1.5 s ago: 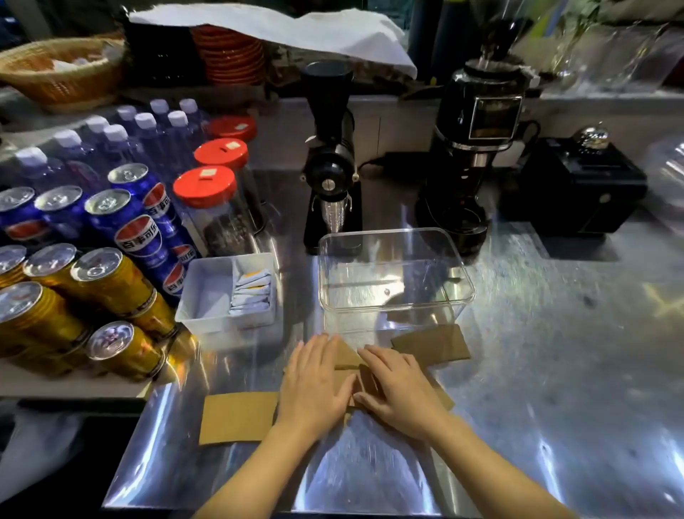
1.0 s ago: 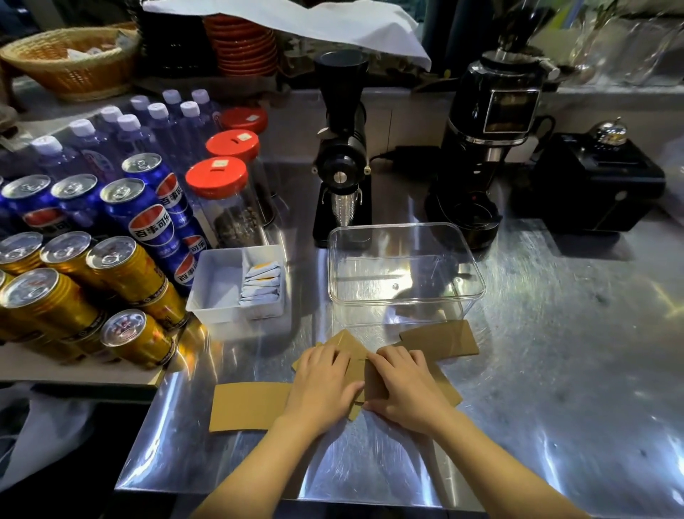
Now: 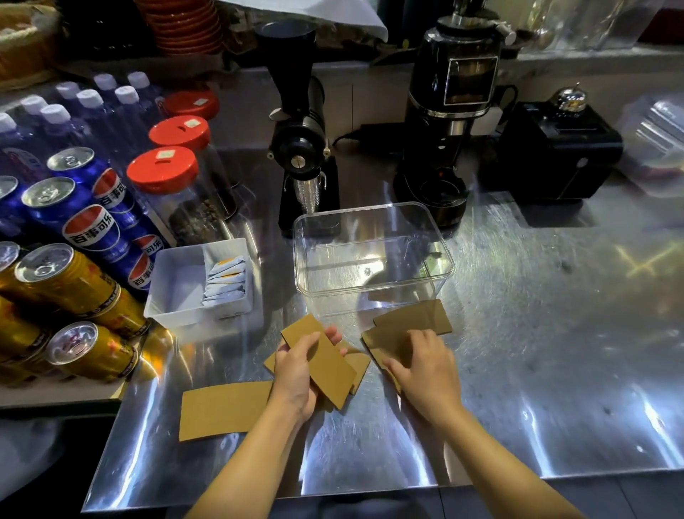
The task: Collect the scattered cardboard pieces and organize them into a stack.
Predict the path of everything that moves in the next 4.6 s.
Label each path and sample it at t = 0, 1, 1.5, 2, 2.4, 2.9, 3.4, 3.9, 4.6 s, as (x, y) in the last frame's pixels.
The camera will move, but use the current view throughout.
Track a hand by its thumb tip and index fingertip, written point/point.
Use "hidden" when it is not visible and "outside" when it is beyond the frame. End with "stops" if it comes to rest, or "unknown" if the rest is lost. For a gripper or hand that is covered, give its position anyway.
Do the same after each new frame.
stack of brown cardboard sleeves: (325, 363) (341, 370) (344, 379) (344, 378) (347, 380) (344, 384) (289, 401) (294, 395) (273, 389)
brown cardboard sleeve: (389, 347) (353, 356) hidden hidden hidden hidden hidden hidden hidden
brown cardboard sleeve: (417, 318) (417, 318) (407, 323) (415, 320) (393, 360) hidden hidden hidden hidden
brown cardboard sleeve: (274, 363) (274, 363) (274, 363) (274, 363) (274, 363) (274, 363) (319, 348) (329, 346) hidden
left hand: (321, 332)/(329, 331) (351, 338)/(370, 332) (340, 339)/(350, 331) (341, 338)/(350, 334) (351, 332)/(372, 342) (345, 352)/(353, 331) (286, 363)/(283, 340) (280, 344)/(301, 338) (260, 361)/(240, 339)
right hand: (383, 355)/(404, 337) (352, 343)/(355, 337) (411, 324)/(454, 309) (438, 311)/(439, 306) (394, 320)/(398, 313) (344, 334)/(347, 326) (322, 385)/(344, 343) (333, 339)/(341, 339) (313, 375)/(329, 344)

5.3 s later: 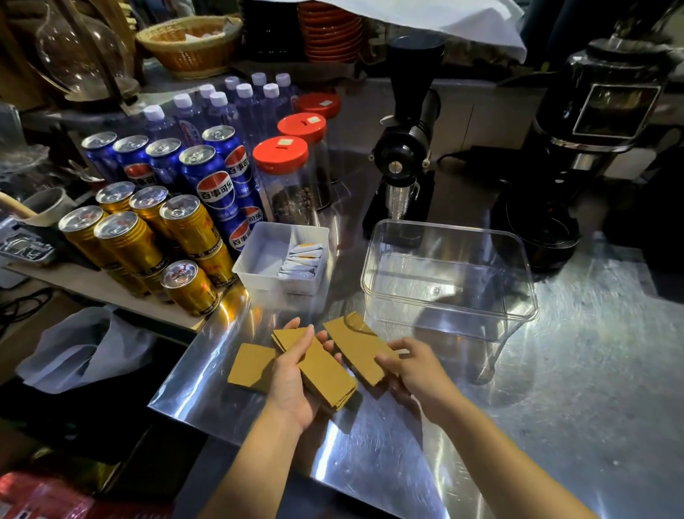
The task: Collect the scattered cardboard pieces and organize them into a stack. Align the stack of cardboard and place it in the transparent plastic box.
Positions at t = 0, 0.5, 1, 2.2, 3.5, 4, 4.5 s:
stack of brown cardboard sleeves: (318, 369) (338, 360) (384, 369) (412, 362) (365, 334) (268, 364) (278, 368)
left hand: (316, 328)/(308, 317) (350, 344)/(360, 330) (396, 377)/(393, 346) (386, 336)/(396, 345) (332, 324)/(331, 297) (241, 356)/(241, 343) (267, 365)/(263, 366)
right hand: (378, 356)/(380, 353) (359, 366)/(362, 358) (388, 368)/(382, 352) (436, 344)/(429, 351) (397, 337)/(398, 328) (295, 357)/(305, 356) (290, 372)/(320, 352)

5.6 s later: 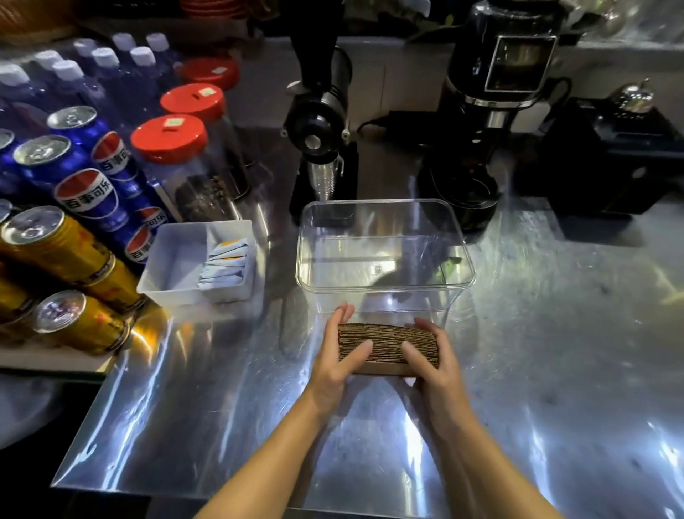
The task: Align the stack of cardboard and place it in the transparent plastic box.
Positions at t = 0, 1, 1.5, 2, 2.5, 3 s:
stack of brown cardboard sleeves: (387, 349) (370, 359) (378, 360) (381, 359) (377, 332) (374, 226)
left hand: (379, 348)/(356, 303) (361, 380)/(344, 334) (350, 376)/(347, 341) (350, 375)/(345, 343) (328, 355)/(340, 321) (347, 229)/(352, 225)
right hand: (396, 349)/(406, 321) (412, 331)/(401, 347) (397, 344)/(400, 332) (414, 376)/(413, 345) (418, 351)/(420, 322) (407, 229)/(406, 224)

